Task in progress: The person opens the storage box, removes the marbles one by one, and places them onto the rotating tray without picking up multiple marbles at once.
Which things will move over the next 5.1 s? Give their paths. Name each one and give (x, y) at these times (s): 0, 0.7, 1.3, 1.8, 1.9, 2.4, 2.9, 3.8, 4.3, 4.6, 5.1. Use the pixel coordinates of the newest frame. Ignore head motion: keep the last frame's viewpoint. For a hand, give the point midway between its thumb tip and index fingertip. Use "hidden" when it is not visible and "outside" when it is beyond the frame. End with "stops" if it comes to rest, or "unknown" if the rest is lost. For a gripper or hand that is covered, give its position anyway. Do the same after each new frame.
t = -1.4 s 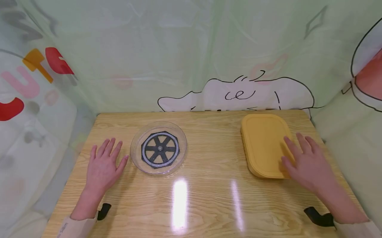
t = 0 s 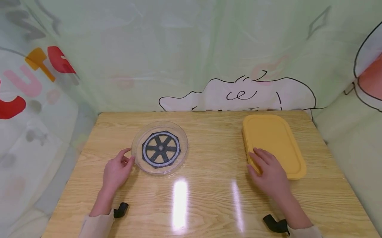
yellow storage box: (271, 151) (266, 151) (260, 150) (248, 149) (247, 148) (236, 147) (230, 147) (226, 148) stops
yellow box lid: (273, 146) (268, 146) (262, 145) (250, 144) (249, 143) (238, 142) (231, 142) (228, 142) stops
left hand: (141, 153) (145, 154) (147, 156) stops
right hand: (256, 159) (254, 160) (249, 159) (239, 160) (238, 160) (228, 161) (220, 160) (217, 160) stops

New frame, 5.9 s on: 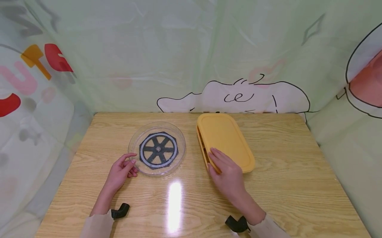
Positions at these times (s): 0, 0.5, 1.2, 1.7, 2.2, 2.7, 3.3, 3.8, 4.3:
yellow box lid: (226, 142) (230, 141) (246, 133) (261, 132) (271, 138) (271, 144) (274, 149) stops
right hand: (218, 158) (223, 155) (262, 144) (298, 136) (309, 141) (310, 148) (311, 159) (312, 161) (313, 163)

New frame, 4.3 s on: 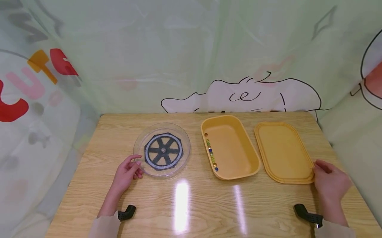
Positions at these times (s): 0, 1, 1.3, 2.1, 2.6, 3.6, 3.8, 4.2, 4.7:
right hand: (326, 164) (293, 141) (275, 133) (236, 124) (222, 124) (213, 134) (213, 134) (214, 132) (217, 129)

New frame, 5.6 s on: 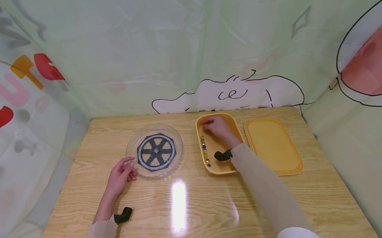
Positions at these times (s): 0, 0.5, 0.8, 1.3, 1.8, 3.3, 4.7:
red-orange marble: (203, 125) (203, 124) (201, 125) (190, 129) (174, 136) (153, 143) (143, 161)
right hand: (211, 126) (210, 123) (209, 124) (197, 129) (182, 136) (161, 141) (183, 120)

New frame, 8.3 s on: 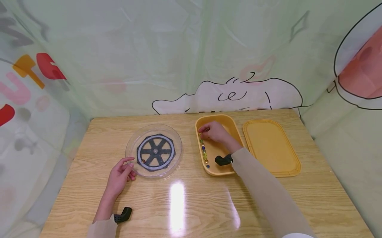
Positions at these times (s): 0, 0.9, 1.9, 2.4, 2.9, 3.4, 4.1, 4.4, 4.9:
yellow-green marble: (201, 135) (202, 131) (185, 134) (163, 140) (153, 144) (153, 147) (147, 164) (144, 173) (144, 173)
right hand: (208, 135) (211, 130) (193, 133) (172, 140) (162, 144) (162, 146) (164, 139) (172, 131) (194, 124)

